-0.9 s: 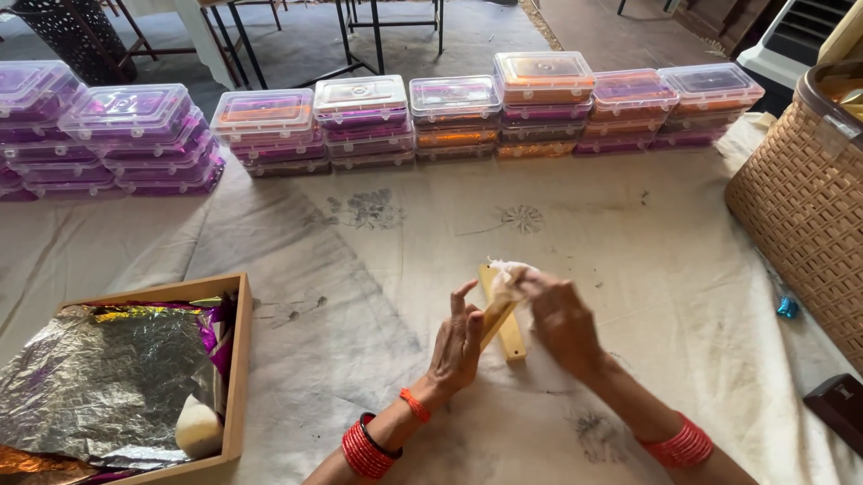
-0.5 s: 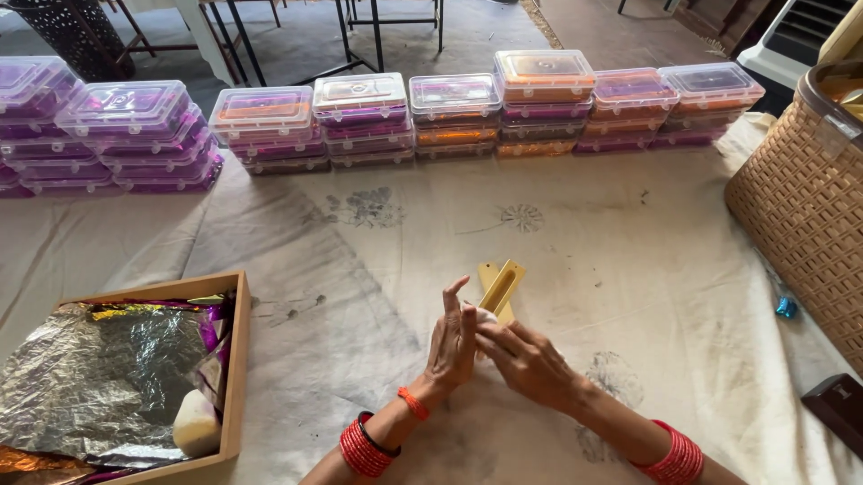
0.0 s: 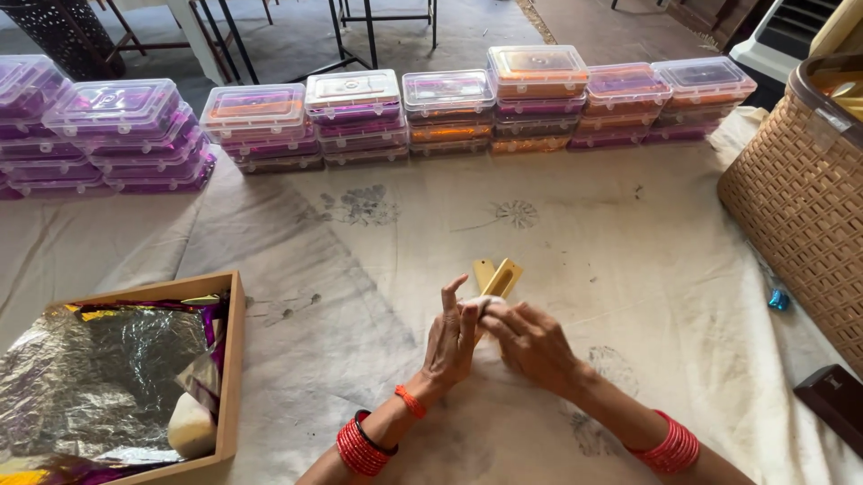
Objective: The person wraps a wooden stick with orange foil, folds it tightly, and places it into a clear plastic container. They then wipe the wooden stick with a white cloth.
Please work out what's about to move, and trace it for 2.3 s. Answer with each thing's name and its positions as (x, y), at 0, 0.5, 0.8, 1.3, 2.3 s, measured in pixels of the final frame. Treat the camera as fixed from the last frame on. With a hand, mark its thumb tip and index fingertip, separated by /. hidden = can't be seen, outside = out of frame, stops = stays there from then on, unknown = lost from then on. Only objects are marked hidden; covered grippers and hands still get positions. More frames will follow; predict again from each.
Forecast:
small white cloth: (488, 306) (559, 345) (490, 290) (507, 283) (498, 280)
left hand: (472, 304)/(462, 273) (477, 306)/(464, 273) (470, 300)/(468, 281) (502, 321)/(486, 297) (486, 307)/(483, 297)
right hand: (498, 324)/(488, 312) (491, 340)/(479, 327) (515, 308)/(503, 295) (528, 301)/(527, 288) (520, 307)/(505, 287)

